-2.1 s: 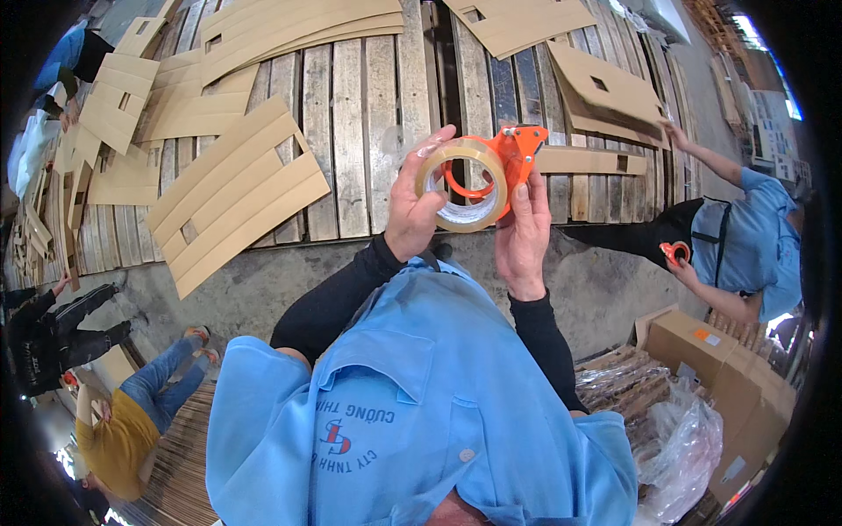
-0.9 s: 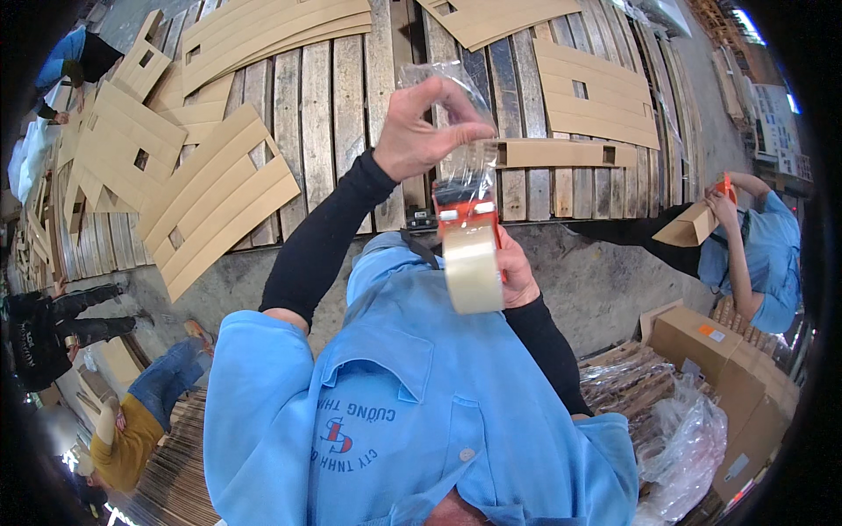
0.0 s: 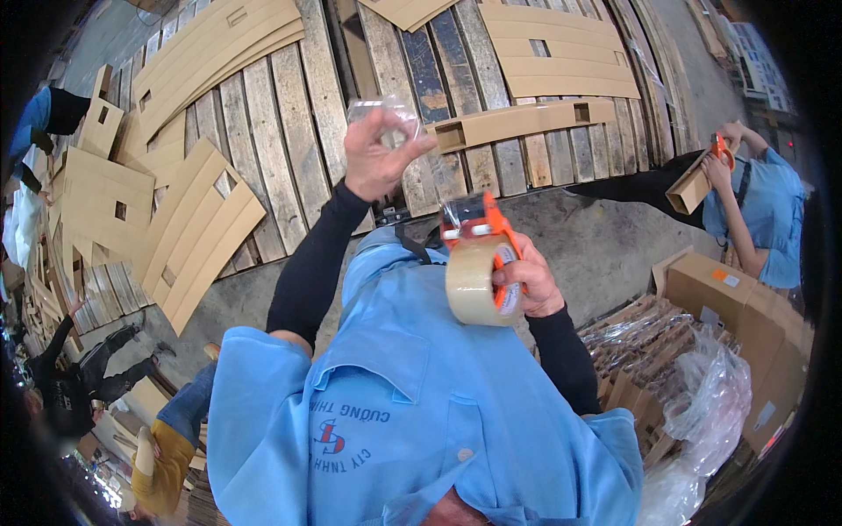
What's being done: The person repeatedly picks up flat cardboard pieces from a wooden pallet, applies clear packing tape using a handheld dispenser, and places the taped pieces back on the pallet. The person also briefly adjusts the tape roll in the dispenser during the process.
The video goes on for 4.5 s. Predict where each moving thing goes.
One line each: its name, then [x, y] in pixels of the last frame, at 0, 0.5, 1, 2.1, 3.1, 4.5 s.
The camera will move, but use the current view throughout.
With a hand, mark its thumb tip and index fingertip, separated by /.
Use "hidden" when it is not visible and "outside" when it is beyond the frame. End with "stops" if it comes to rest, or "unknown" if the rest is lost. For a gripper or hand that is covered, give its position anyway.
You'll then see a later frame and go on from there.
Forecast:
orange tape dispenser with clear tape roll: [482, 263] [521, 266] [515, 202] [571, 198] [579, 182] [554, 209]
left hand: [431, 143]/[413, 130] [449, 64]/[428, 61] outside [569, 233]/[579, 200] [559, 210]/[558, 201] [406, 265]/[391, 256]
right hand: [503, 277]/[470, 232] [538, 271]/[500, 231] [523, 193]/[520, 180] [575, 215]/[564, 182] [587, 192]/[557, 170] [560, 223]/[543, 204]

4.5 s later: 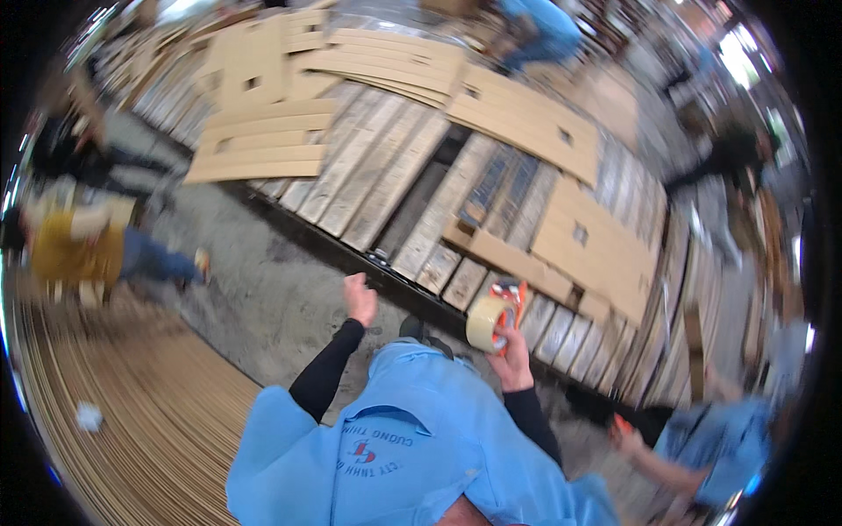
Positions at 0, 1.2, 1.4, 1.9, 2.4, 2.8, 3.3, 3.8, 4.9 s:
orange tape dispenser with clear tape roll: [497, 316] [537, 352] [551, 338] [566, 349] [529, 319] [531, 259] [499, 285] [500, 334] [495, 328]
creased cardboard piece with two square cutouts: [261, 141] [261, 141] [261, 141] [261, 141] [261, 141] [275, 140] [318, 162] [403, 251] [495, 286]
left hand: [364, 292]/[360, 276] [363, 317]/[341, 303] [417, 319]/[394, 303] [473, 290]/[452, 289] [448, 233]/[443, 218] [294, 181]/[298, 175] [369, 231]/[365, 229] [499, 308]/[497, 305] [440, 334]/[441, 308]
right hand: [495, 327]/[491, 308] [538, 360]/[535, 345] [553, 346]/[549, 333] [574, 356]/[564, 348] [528, 321]/[519, 311] [531, 261]/[529, 259] [498, 289]/[495, 282] [496, 329]/[494, 319] [492, 319]/[494, 311]

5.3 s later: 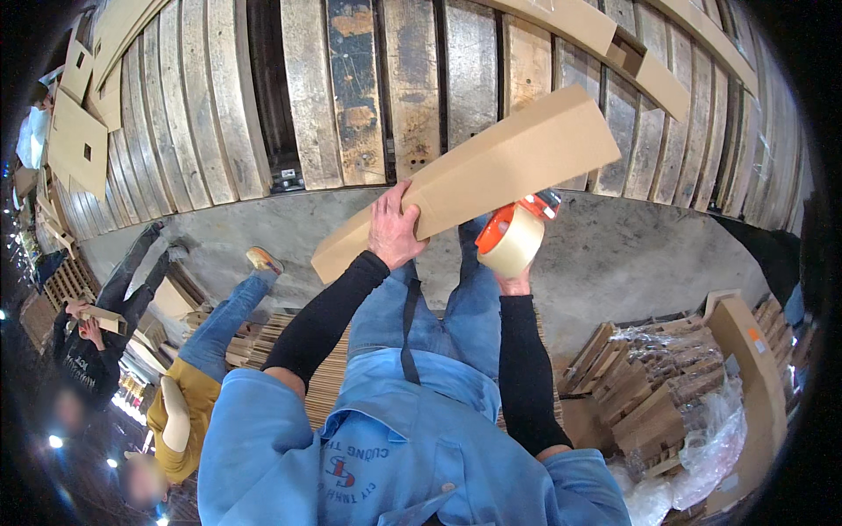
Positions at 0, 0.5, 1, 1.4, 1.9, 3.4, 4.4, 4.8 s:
orange tape dispenser with clear tape roll: [514, 235] [550, 185] [594, 134] [577, 98] [613, 95] [583, 121] [602, 147] [611, 191]
creased cardboard piece with two square cutouts: [467, 178] [490, 128] [526, 75] [515, 74] [515, 97] [564, 131] [588, 144] [588, 149]
left hand: [424, 233]/[415, 207] [485, 143]/[489, 109] [504, 107]/[512, 67] [475, 103]/[479, 78] [518, 120]/[513, 100] [544, 140]/[538, 111] [558, 162]/[560, 132] [564, 167]/[561, 139]
right hand: [509, 222]/[514, 198] [538, 175]/[549, 142] [591, 121]/[589, 94] [577, 103]/[581, 85] [624, 108]/[628, 69] [589, 145]/[579, 120] [607, 178]/[598, 150] [613, 220]/[607, 190]

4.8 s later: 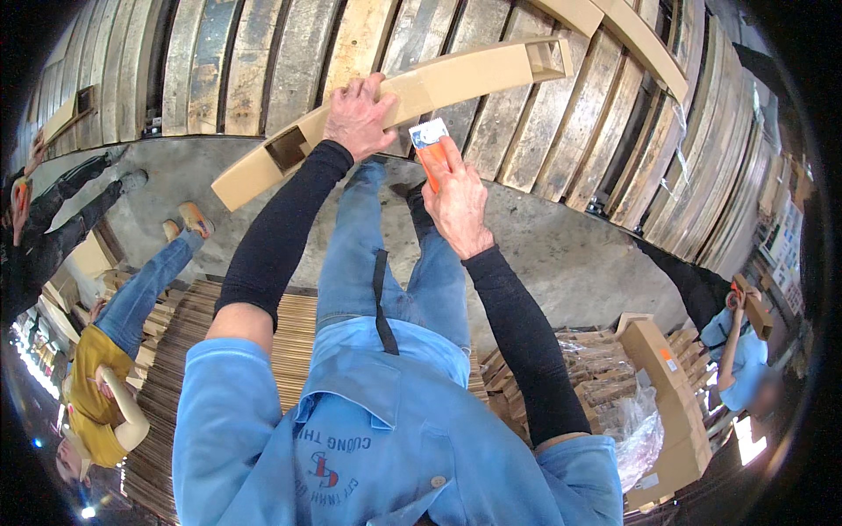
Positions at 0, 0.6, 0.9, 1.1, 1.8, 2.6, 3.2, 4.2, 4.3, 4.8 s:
orange tape dispenser with clear tape roll: [433, 155] [420, 133] [484, 228] [518, 275] [527, 292] [577, 247] [570, 237] [592, 199] [599, 197] [610, 200]
creased cardboard piece with two square cutouts: [392, 103] [392, 102] [400, 94] [393, 96] outside stops
left hand: [390, 130]/[389, 102] [421, 121]/[409, 98] [434, 109]/[437, 78] [422, 111]/[436, 83] [391, 91]/[377, 61] [487, 183]/[470, 159] [475, 217]/[457, 195] [488, 305]/[491, 271] [525, 351]/[540, 325] [598, 343]/[618, 321]
right hand: [433, 187]/[426, 153] [426, 148]/[427, 138] [488, 226]/[489, 207] [520, 277]/[527, 258] [532, 281]/[535, 277] [574, 253]/[573, 251] [566, 246]/[567, 241] [594, 211]/[592, 200] [599, 211]/[599, 197] [602, 195]/[604, 189]

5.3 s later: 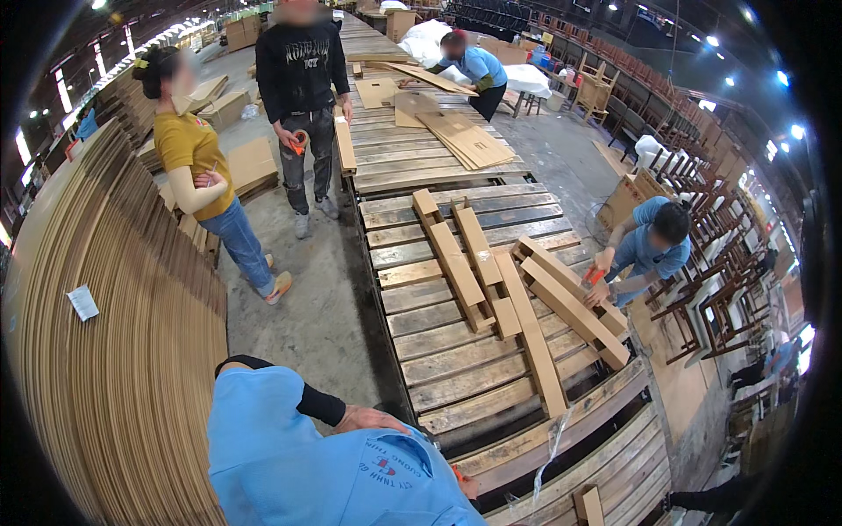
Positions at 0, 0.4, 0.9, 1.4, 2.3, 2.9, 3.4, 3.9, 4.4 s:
orange tape dispenser with clear tape roll: [458, 475] [456, 480] [457, 491] [464, 498] [459, 509] outside outside outside outside
left hand: [376, 450]/[406, 434] [384, 453]/[410, 443] [386, 465]/[411, 456] [387, 489]/[420, 470] [375, 258]/[347, 181] [442, 299]/[432, 260] [517, 331]/[519, 307] [545, 383]/[549, 372] [393, 469]/[387, 451]
right hand: [450, 480]/[456, 480] [448, 487]/[456, 486] [447, 499]/[458, 496] [456, 499]/[464, 500] [459, 505]/[463, 503] outside outside outside outside

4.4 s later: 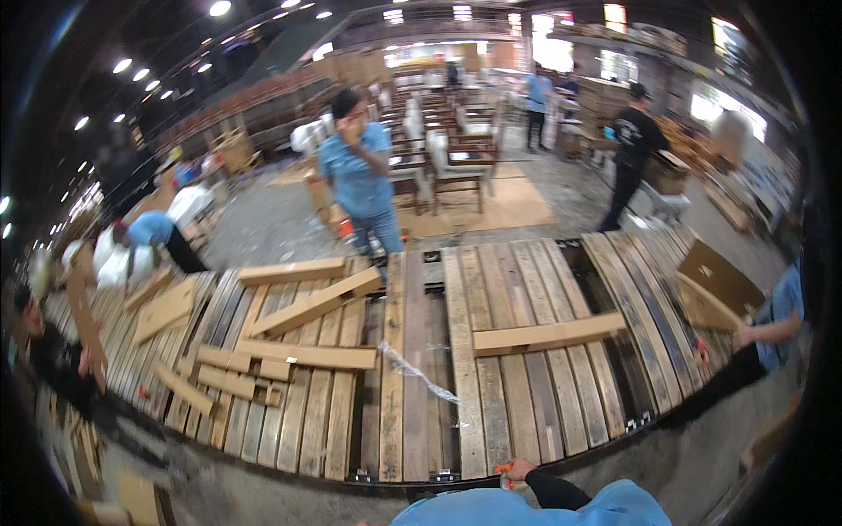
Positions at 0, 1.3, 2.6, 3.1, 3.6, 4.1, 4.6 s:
orange tape dispenser with clear tape roll: [505, 473] [528, 464] [554, 458] [563, 455] [571, 450] [577, 447] [580, 446]
left hand: [374, 513]/[359, 511] [438, 493]/[420, 489] [470, 493]/[449, 488] [482, 491]/[465, 488] [492, 486]/[475, 484] [500, 483]/[482, 481] [508, 485]/[490, 483]
right hand: [502, 478]/[509, 473] [530, 471]/[533, 462] [554, 465]/[557, 456] [563, 463]/[563, 453] [572, 458]/[572, 449] [579, 453]/[580, 442] [583, 453]/[582, 441]

